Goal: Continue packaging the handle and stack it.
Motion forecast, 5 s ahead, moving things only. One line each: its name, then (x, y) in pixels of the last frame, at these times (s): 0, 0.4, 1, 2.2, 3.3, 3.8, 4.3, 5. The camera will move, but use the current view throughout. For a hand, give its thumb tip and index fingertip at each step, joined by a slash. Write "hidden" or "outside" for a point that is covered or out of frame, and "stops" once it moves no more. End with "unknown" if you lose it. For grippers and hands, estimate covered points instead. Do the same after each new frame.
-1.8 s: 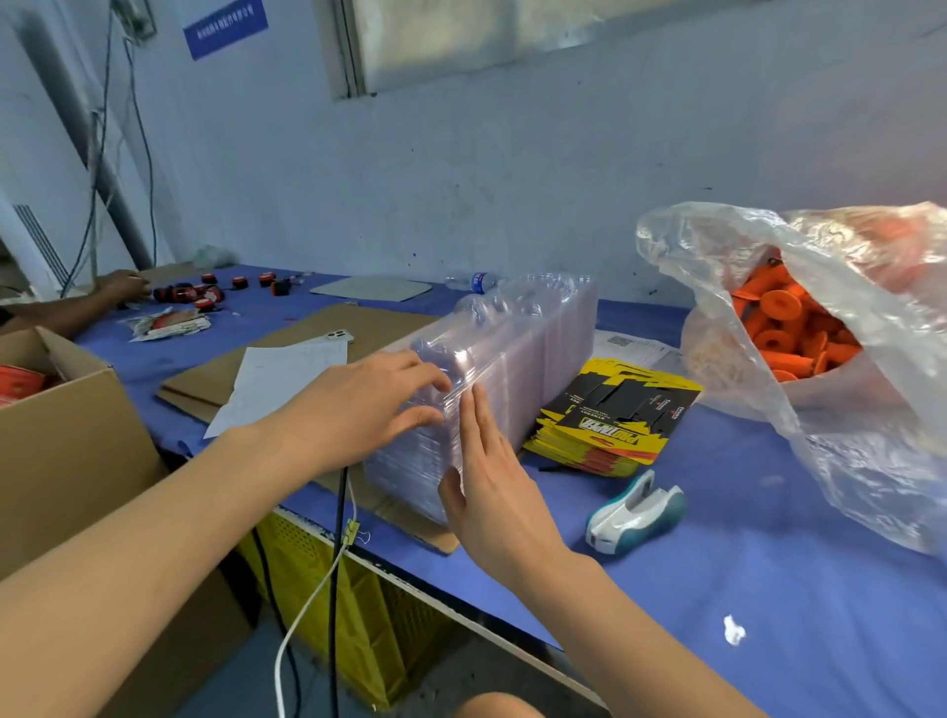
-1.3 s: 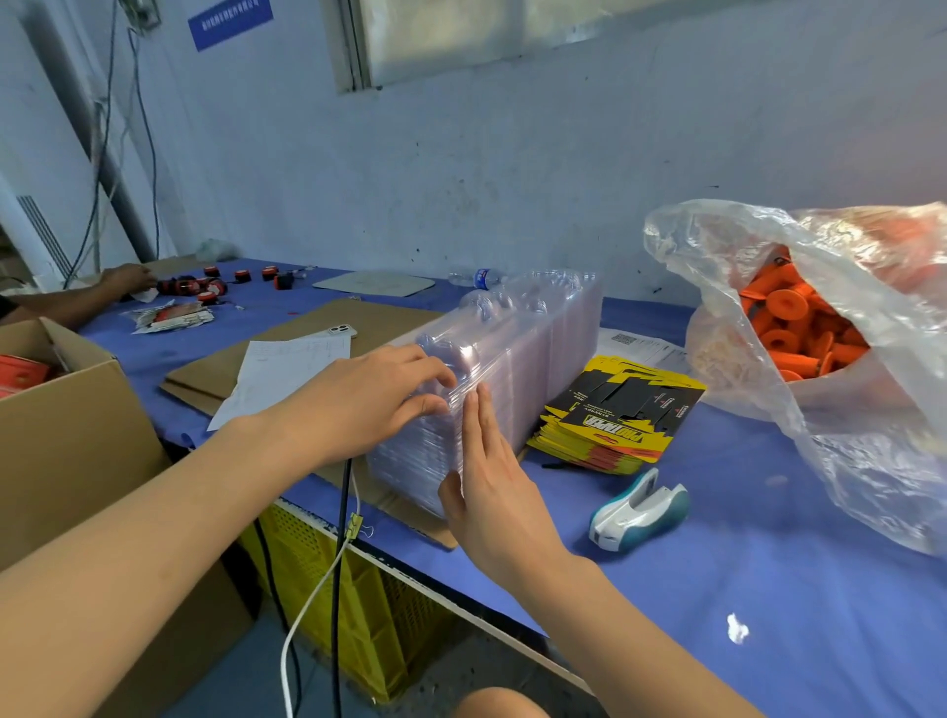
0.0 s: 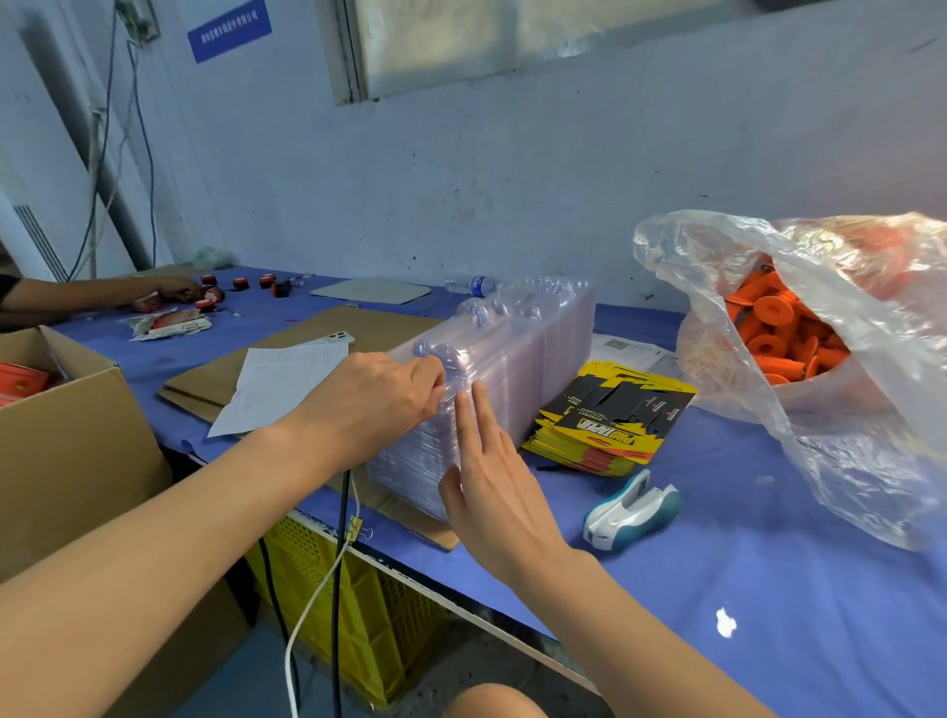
clear plastic clamshell package: (497, 320) (497, 317) (499, 308) (465, 257) outside outside outside outside
left hand: (442, 380)/(422, 388) (436, 392)/(432, 371) (429, 377)/(425, 350) (387, 225)/(377, 227) (742, 295)/(750, 325) (730, 542)/(742, 569) (663, 452)/(644, 434) (634, 428)/(623, 430)
right hand: (451, 466)/(462, 388) (456, 405)/(430, 395) (441, 359)/(437, 374) (446, 371)/(444, 402) outside outside outside/(912, 531) (918, 525)/(885, 499)

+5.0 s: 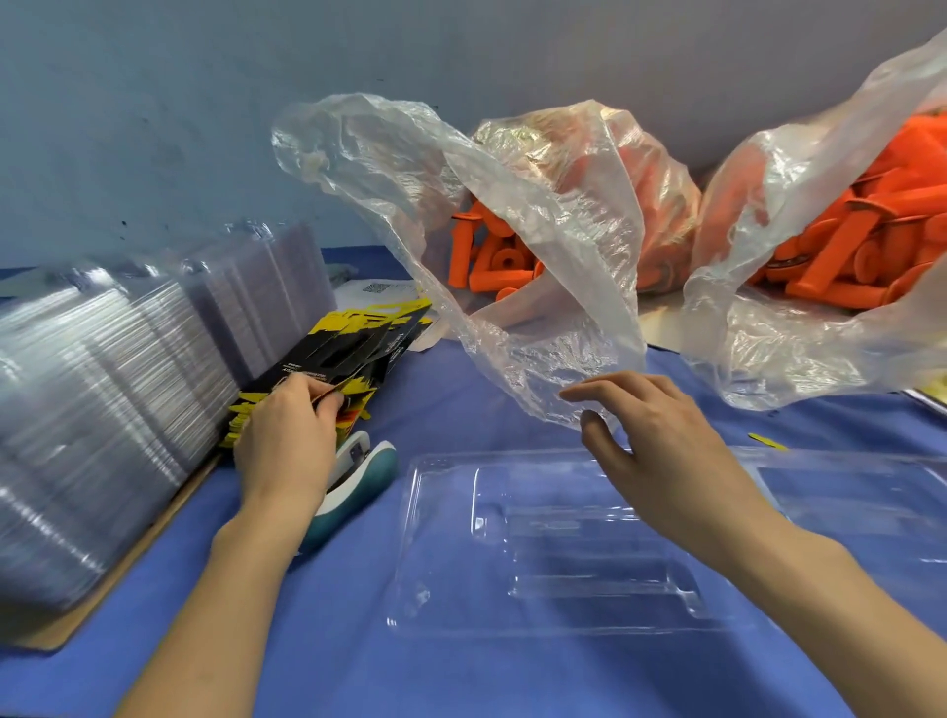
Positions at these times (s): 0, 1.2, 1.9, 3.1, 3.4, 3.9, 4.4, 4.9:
black and yellow insert card: (343, 355) (342, 349) (252, 323) (528, 500) (534, 511) (551, 530) stops
left hand: (333, 387)/(324, 392) (289, 364)/(287, 393) (69, 270)/(107, 273) (454, 398)/(423, 436) (458, 417)/(432, 454) (458, 421)/(431, 454) (407, 459)/(407, 474) (428, 465)/(428, 470)
right hand: (586, 419)/(562, 399) (337, 412)/(351, 349) (383, 282)/(366, 288) (725, 413)/(720, 434) (711, 442)/(693, 441) (683, 468)/(669, 475) (655, 469)/(626, 451) (516, 564)/(509, 474)

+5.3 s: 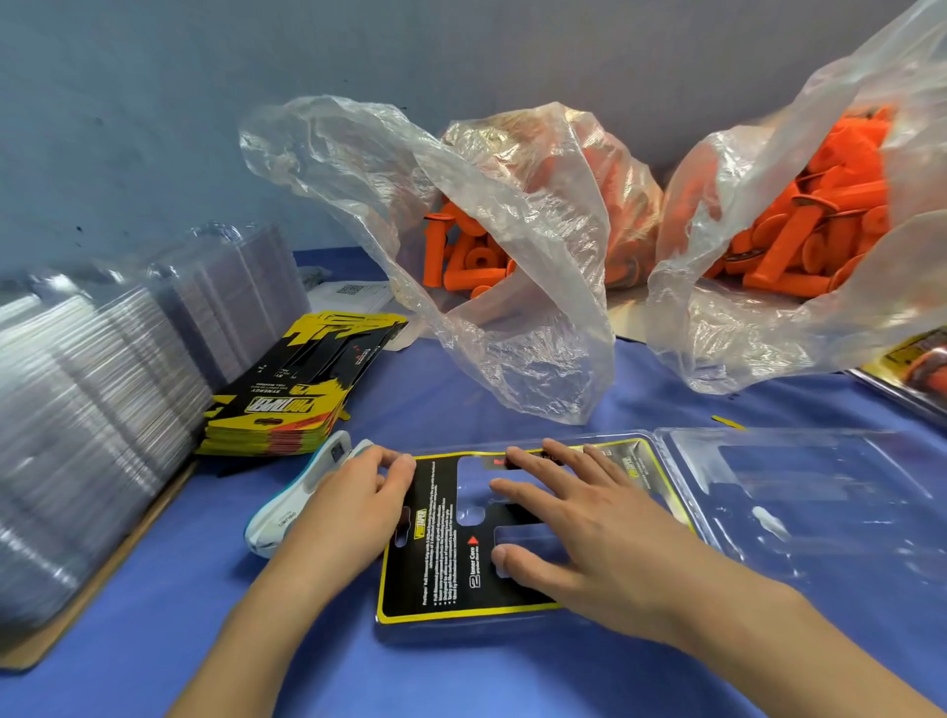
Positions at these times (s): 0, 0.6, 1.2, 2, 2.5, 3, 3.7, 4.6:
black and yellow insert card: (530, 523) (532, 520) (525, 517) (540, 509) (527, 511) (517, 506) stops
left hand: (404, 452)/(405, 476) (407, 449)/(402, 477) (430, 467)/(407, 443) (466, 623)/(469, 609) (461, 622)/(459, 618) (478, 641)/(466, 598) (528, 625)/(525, 544) (587, 274)/(616, 279)
right hand: (494, 546)/(485, 473) (497, 543)/(487, 465) (519, 485)/(497, 433) (524, 603)/(525, 607) (591, 596)/(608, 594) (705, 529)/(677, 523) (700, 548)/(671, 528) (641, 326)/(622, 315)

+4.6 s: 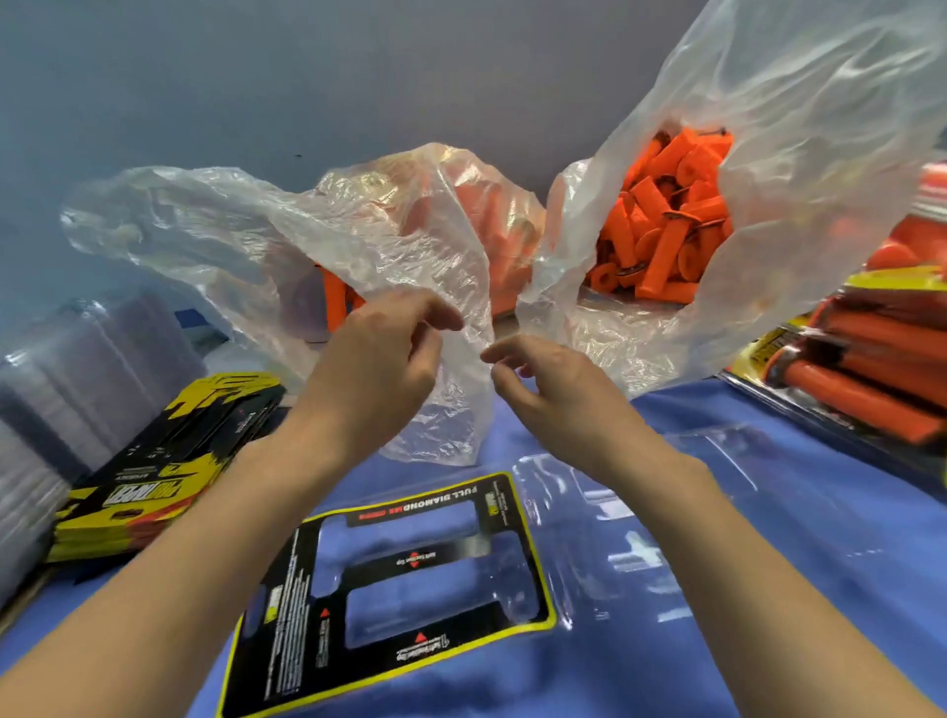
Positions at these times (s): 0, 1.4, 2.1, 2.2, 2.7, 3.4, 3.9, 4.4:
orange handlebar grip: (664, 255) (674, 237) (520, 488) (500, 495) (451, 485) (414, 425) (396, 377) (339, 381)
left hand: (424, 324)/(458, 324) (720, 263)/(700, 282) (446, 409)/(451, 417) (440, 406)/(452, 412) (383, 428)/(401, 458) (357, 445)/(370, 435) (370, 476)/(370, 458) (348, 451)/(327, 437)
right hand: (495, 366)/(481, 355) (705, 298)/(693, 310) (516, 383)/(496, 383) (486, 396)/(465, 391) (430, 415)/(404, 419) (398, 423)/(377, 438) (400, 430)/(377, 453) (361, 456)/(373, 437)

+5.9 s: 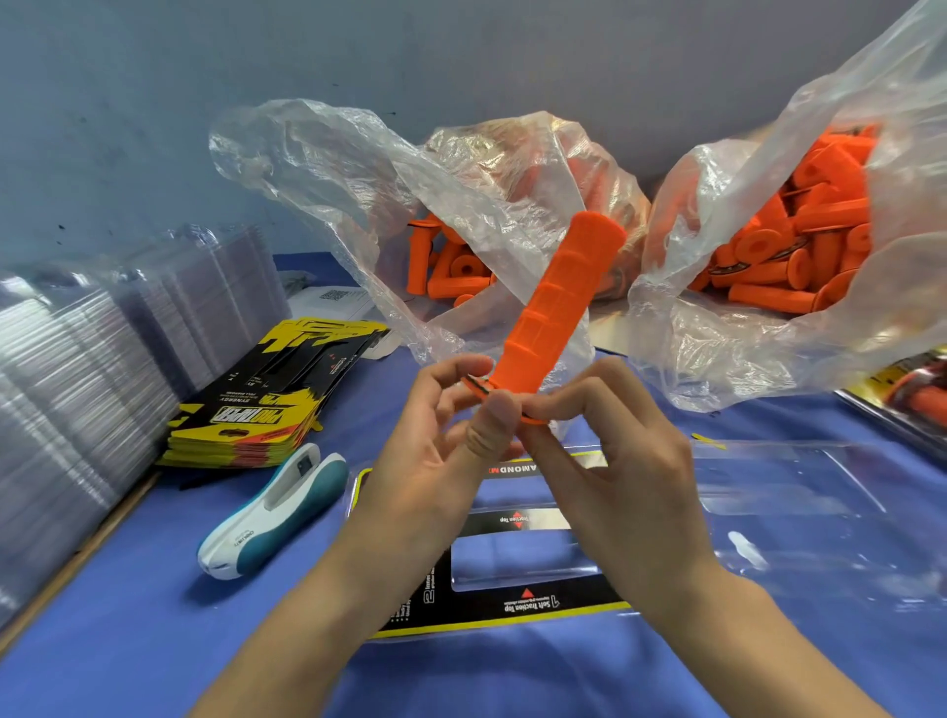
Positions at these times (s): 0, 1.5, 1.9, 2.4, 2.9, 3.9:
orange handlebar grip: (553, 314) (506, 386) (531, 488) (549, 536) (560, 554) (546, 562)
left hand: (521, 407)/(503, 368) (510, 420)/(506, 357) (530, 528)/(533, 465) (549, 570)/(557, 518) (556, 588)/(564, 534) (517, 517)/(521, 488)
right hand: (519, 411)/(528, 409) (576, 402)/(558, 350) (633, 422)/(589, 398) (623, 474)/(562, 431) (612, 487)/(561, 454) (636, 444)/(570, 423)

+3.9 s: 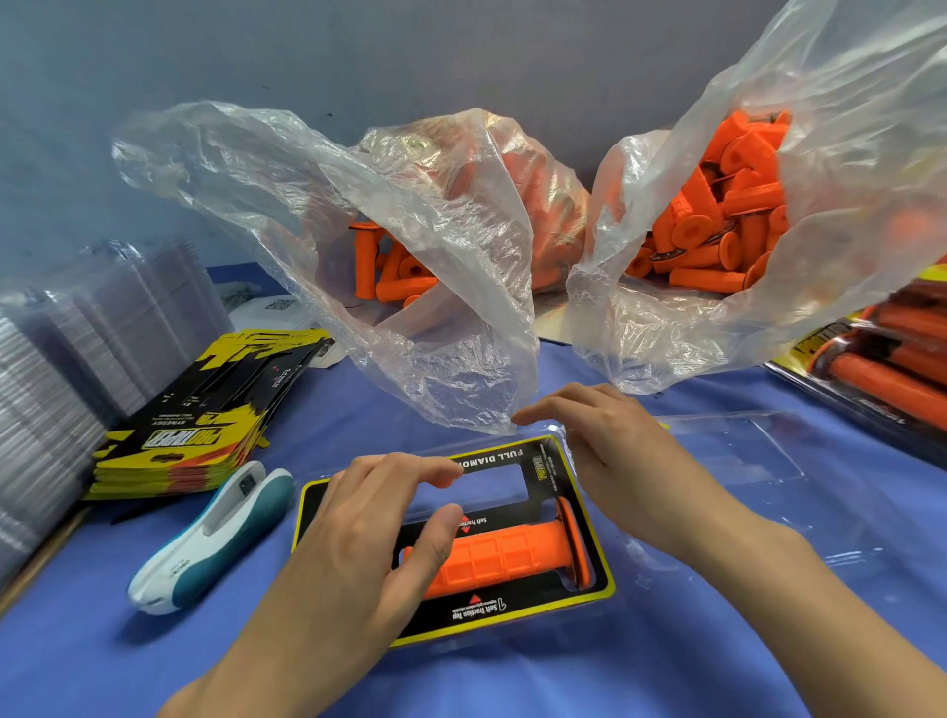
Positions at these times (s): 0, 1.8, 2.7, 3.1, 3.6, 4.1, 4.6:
orange handlebar grip: hidden (408, 284) (386, 270) (383, 287) (426, 314) (396, 297) (430, 306)
left hand: (457, 514)/(462, 485) (419, 308)/(407, 303) (356, 267)/(362, 246) (324, 288)/(336, 277) (403, 335)/(403, 322) (385, 350)/(375, 339) (359, 327)/(392, 327)
right hand: (578, 430)/(514, 415) (583, 321)/(533, 303) (555, 338)/(499, 324) (490, 334)/(464, 304) (420, 347)/(412, 324) (394, 357)/(399, 349) (369, 391)/(382, 378)

